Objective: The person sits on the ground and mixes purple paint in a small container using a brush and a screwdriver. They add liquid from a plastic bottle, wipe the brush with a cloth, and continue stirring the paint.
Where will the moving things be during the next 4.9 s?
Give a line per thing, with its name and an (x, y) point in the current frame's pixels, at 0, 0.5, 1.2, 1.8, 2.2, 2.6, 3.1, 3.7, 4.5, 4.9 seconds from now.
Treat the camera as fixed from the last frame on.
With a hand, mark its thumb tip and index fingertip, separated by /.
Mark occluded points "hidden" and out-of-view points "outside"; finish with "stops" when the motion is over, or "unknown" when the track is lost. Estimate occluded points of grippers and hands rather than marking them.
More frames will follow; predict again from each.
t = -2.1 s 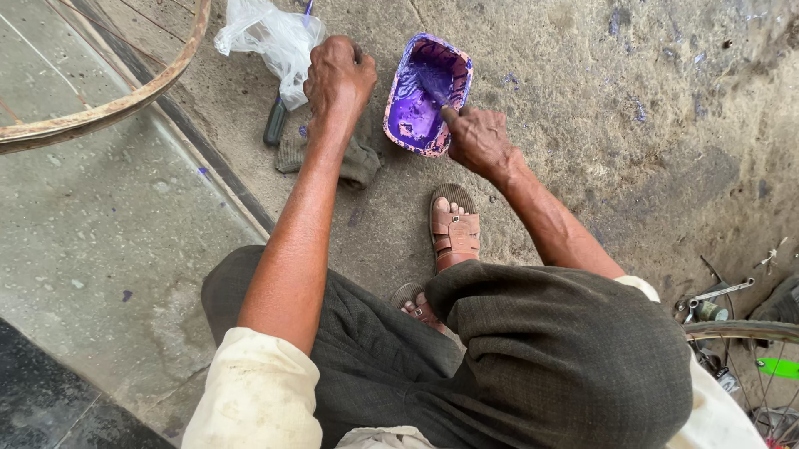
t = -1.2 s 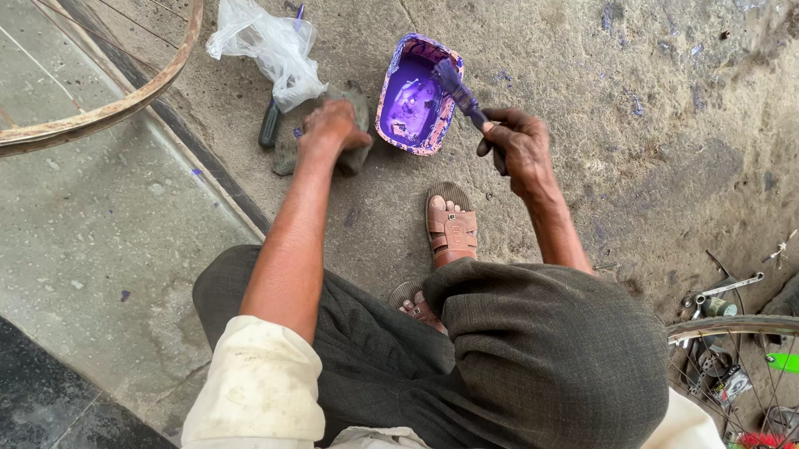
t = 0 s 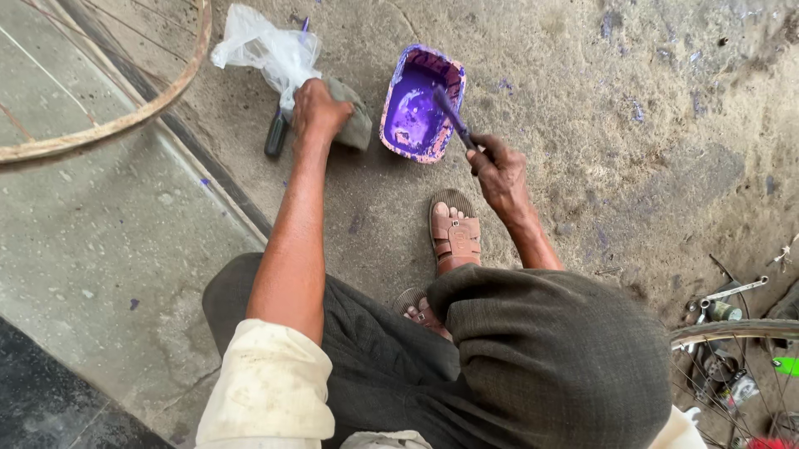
purple-stained paintbrush: (459, 127) (451, 142) (411, 92) (401, 104) (390, 113) (407, 140) (405, 76) (410, 115) (401, 94) (417, 93)
dark olive cloth rag: (346, 115) (347, 107) (377, 62) (401, 63) (357, 72) (312, 78) (353, 43) (418, 38) (352, 73) (330, 42)
left hand: (349, 110)/(335, 105) (347, 75)/(342, 66) (334, 52)/(362, 36) (389, 47)/(384, 63) (377, 65)/(350, 85) (297, 28)/(299, 52) (299, 19)/(332, 18) (356, 19)/(383, 12) (354, 14)/(357, 43) (266, 25)/(305, 5)
right hand: (474, 149)/(472, 139) (471, 160)/(467, 145) (426, 137)/(422, 108) (415, 143)/(407, 116) (417, 158)/(403, 127) (431, 179)/(418, 155) (419, 124)/(418, 92) (440, 137)/(426, 121) (435, 124)/(428, 94) (448, 121)/(435, 105)

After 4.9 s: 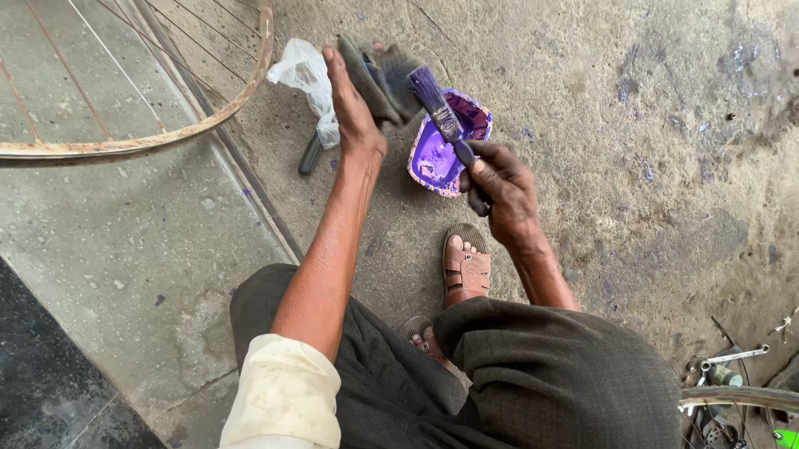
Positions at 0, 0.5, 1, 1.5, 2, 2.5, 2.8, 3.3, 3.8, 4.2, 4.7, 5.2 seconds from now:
purple-stained paintbrush: (452, 135) (451, 127) (466, 134) (446, 151) (458, 129) (424, 36) (432, 48) (426, 50) (445, 52) (465, 42) (453, 106) (442, 164)
dark olive cloth rag: (382, 82) (430, 84) (404, 74) (439, 91) (437, 87) (435, 75) (440, 97) (437, 102) (460, 104) (433, 88) (430, 110) (384, 113)
left hand: (324, 60)/(358, 46) (437, 81)/(437, 80) (367, 47)/(392, 36) (430, 56)/(423, 45) (423, 62)/(425, 39) (423, 46)/(408, 29) (423, 39)/(419, 30) (406, 42)/(412, 32) (438, 63)/(431, 40) (371, 35)/(390, 19) (397, 50)/(383, 10) (321, 52)/(360, 78)
right hand: (478, 162)/(467, 147) (463, 156)/(451, 140) (481, 164)/(467, 149) (452, 153)/(443, 141) (467, 132)/(456, 127) (455, 129)/(455, 112) (456, 133)/(447, 118) (457, 133)/(457, 113) (471, 142)/(461, 139) (470, 136)/(467, 136) (441, 151)/(437, 142) (470, 197)/(464, 176)

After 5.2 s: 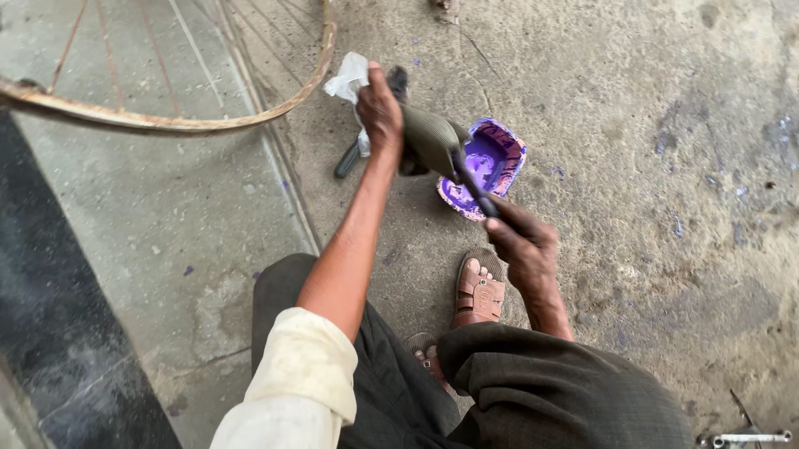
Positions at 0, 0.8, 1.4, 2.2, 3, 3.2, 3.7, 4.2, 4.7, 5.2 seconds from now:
purple-stained paintbrush: (473, 187) (465, 169) (473, 169) (450, 188) (475, 173) (462, 176) (530, 130) (501, 144) (497, 170) (532, 123)
dark olive cloth rag: (424, 132) (423, 119) (438, 118) (428, 131) (425, 132) (419, 130) (435, 137) (437, 140) (462, 93) (456, 94)
left hand: (377, 67)/(408, 97) (371, 63)/(384, 63) (414, 78)/(411, 49) (397, 82)/(404, 118) (409, 83)/(415, 86) (399, 80)/(415, 89) (411, 79)/(417, 112) (398, 80)/(413, 100) (409, 69)/(430, 55) (430, 65)/(429, 64)
right hand: (495, 223)/(493, 201) (483, 208)/(481, 185) (497, 193)/(484, 183) (469, 220)/(467, 191) (492, 197)/(484, 186) (490, 209)/(482, 179) (541, 164)/(545, 141) (506, 183)/(499, 162) (508, 176)/(493, 166) (528, 160)/(526, 146)

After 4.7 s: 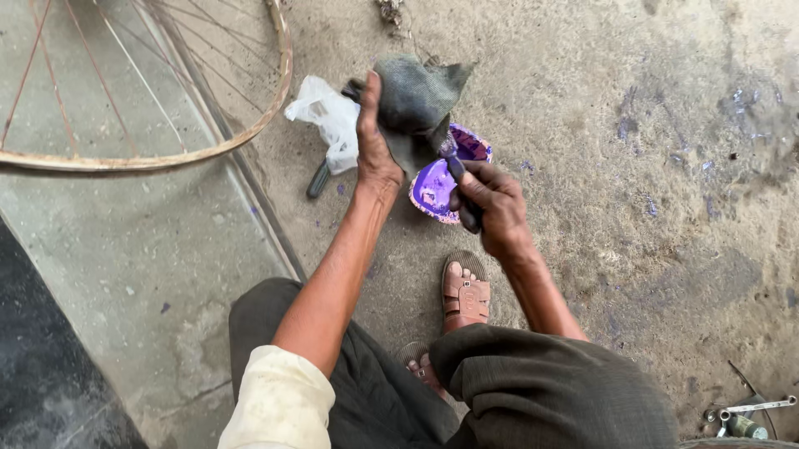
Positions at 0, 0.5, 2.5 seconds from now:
purple-stained paintbrush: (457, 170) (483, 120) (514, 192)
dark olive cloth rag: (415, 100) (410, 102) (371, 227)
left hand: (356, 83)/(377, 68) (377, 77)/(379, 77) (271, 207)/(232, 169)
right hand: (467, 174)/(453, 166) (485, 156)/(482, 143) (532, 215)/(524, 202)

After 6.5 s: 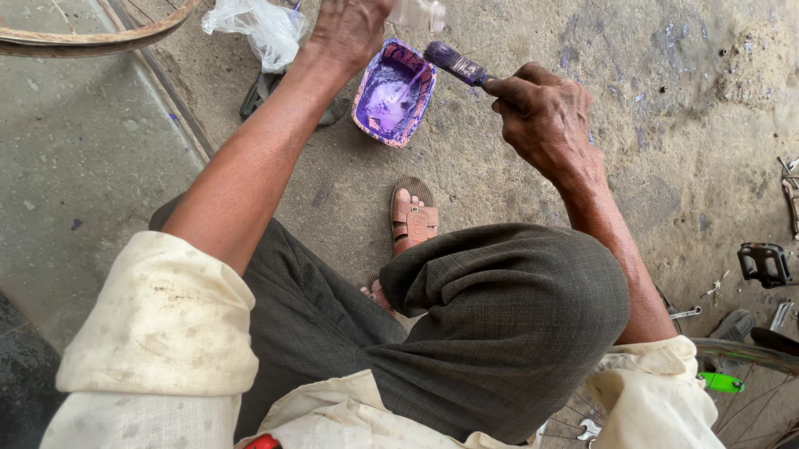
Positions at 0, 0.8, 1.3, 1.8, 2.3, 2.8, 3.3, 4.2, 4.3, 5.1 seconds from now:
purple-stained paintbrush: (473, 74) (505, 17) (467, 54) (443, 77) (431, 109) (430, 107) (422, 113) (428, 91) (424, 110) (416, 44)
dark olive cloth rag: (268, 94) (268, 94) (268, 94) (268, 94) (268, 94) (327, 98) (321, 104) (298, 87) (297, 93) (319, 13)
small clear plastic bottle: (412, 12) (379, 129) (374, 178) (366, 178) stops
left hand: (364, 17)/(378, 1) (387, 150)/(373, 115) (376, 190)/(371, 169) (347, 198)/(355, 162) (328, 143)/(320, 132) (305, 84)/(296, 55) (285, 107)/(282, 87) (300, 107)/(286, 86) (300, 108)/(287, 85) (275, 34)/(296, 21)
right hand: (493, 101)/(490, 89) (555, 33)/(540, 38) (547, 54)/(537, 60) (469, 99)/(468, 95) (443, 132)/(443, 126) (441, 124)/(432, 110) (428, 130)/(425, 123) (439, 124)/(442, 118) (440, 122)/(444, 117) (427, 84)/(430, 59)

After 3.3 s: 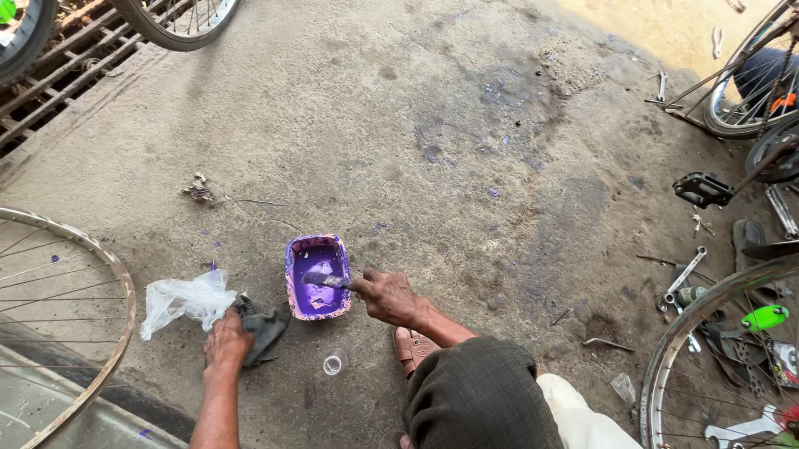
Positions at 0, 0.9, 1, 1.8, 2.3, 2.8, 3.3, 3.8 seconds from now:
purple-stained paintbrush: (340, 283) (333, 265) (341, 278) (291, 260) (272, 302) (291, 298) (297, 289) (307, 247)
dark olive cloth rag: (260, 331) (230, 336) (234, 339) (202, 301) (194, 321) (138, 334) (162, 319) (156, 315)
left hand: (244, 335)/(234, 321) (256, 327)/(236, 319) (257, 327)/(237, 317) (200, 302)/(213, 278) (226, 268)/(240, 263) (152, 285)/(168, 271) (240, 255)/(238, 248) (200, 262)/(199, 261)
right hand: (353, 292)/(348, 288) (357, 282)/(357, 276) (359, 279)/(360, 272) (318, 278)/(307, 264) (317, 319)/(282, 304) (320, 316)/(308, 301) (305, 285)/(296, 282) (336, 264)/(331, 256)

